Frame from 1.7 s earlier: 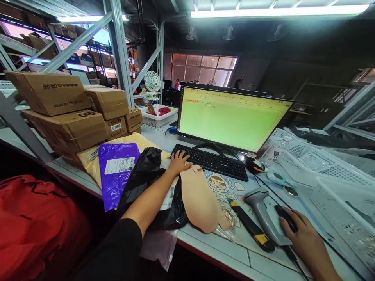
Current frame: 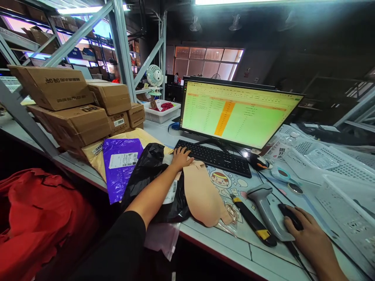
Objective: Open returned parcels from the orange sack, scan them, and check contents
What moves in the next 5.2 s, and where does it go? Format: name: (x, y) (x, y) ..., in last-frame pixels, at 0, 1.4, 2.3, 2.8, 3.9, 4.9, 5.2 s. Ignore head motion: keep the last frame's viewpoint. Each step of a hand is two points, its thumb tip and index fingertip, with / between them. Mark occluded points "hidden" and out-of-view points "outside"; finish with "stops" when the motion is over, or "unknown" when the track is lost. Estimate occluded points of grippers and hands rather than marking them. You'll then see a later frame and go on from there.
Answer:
left hand: (192, 158)/(190, 151) (192, 158)/(190, 151) (192, 158)/(190, 151) (193, 160)/(193, 153) (193, 159)/(193, 153) (203, 142)/(204, 140) (223, 170)/(222, 157)

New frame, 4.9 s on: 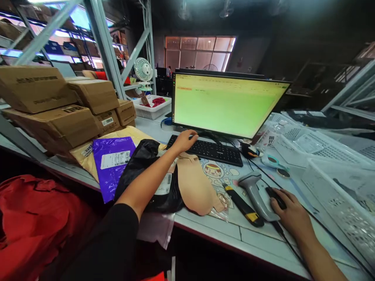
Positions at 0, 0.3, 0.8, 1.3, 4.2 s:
left hand: (195, 135)/(196, 133) (215, 160)/(215, 148) (228, 165)/(227, 153) (231, 169)/(231, 158) (185, 151)/(183, 145)

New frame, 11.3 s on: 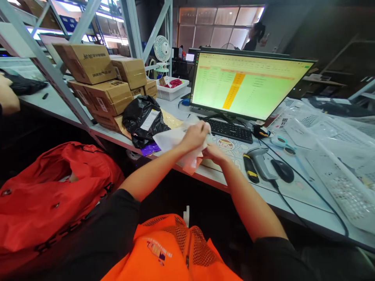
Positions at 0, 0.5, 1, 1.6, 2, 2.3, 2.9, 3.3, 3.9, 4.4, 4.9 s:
beige bra with tag: hidden (188, 153) (186, 150) (188, 147) (187, 150) (182, 149) (180, 146) (179, 145) (193, 152) (190, 155) (188, 138)
translucent zip bag: (179, 144) (178, 148) (181, 145) (176, 148) (177, 145) (178, 146) (173, 145) (173, 148) (194, 147) (188, 148) (188, 135)
left hand: (209, 129)/(207, 135) (194, 140)/(189, 147) (199, 146)/(193, 151) (181, 129)/(176, 138) (185, 133)/(180, 142) (190, 138)/(183, 145) (186, 175)/(186, 160) (161, 168)/(171, 161) (170, 126)/(169, 128) (167, 123)/(167, 125) (157, 122)/(155, 126)

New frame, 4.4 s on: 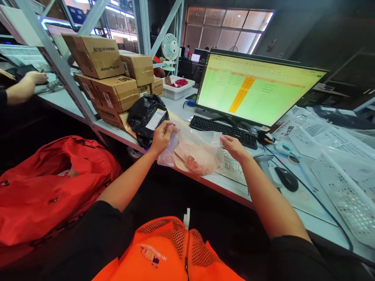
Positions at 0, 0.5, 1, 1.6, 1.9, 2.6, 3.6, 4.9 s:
beige bra with tag: (195, 158) (195, 140) (197, 159) (199, 137) (195, 142) (185, 143) (202, 148) (194, 152)
translucent zip bag: (193, 151) (195, 137) (196, 153) (201, 132) (195, 138) (189, 139) (205, 138) (196, 147)
left hand: (174, 124)/(174, 126) (164, 122)/(162, 126) unknown
right hand: (218, 136)/(218, 137) (235, 132)/(235, 133) (232, 136)/(233, 135) (245, 129)/(249, 130) (228, 120)/(228, 115) (232, 133)/(233, 133) (213, 143)/(211, 137) (206, 131)/(205, 127)

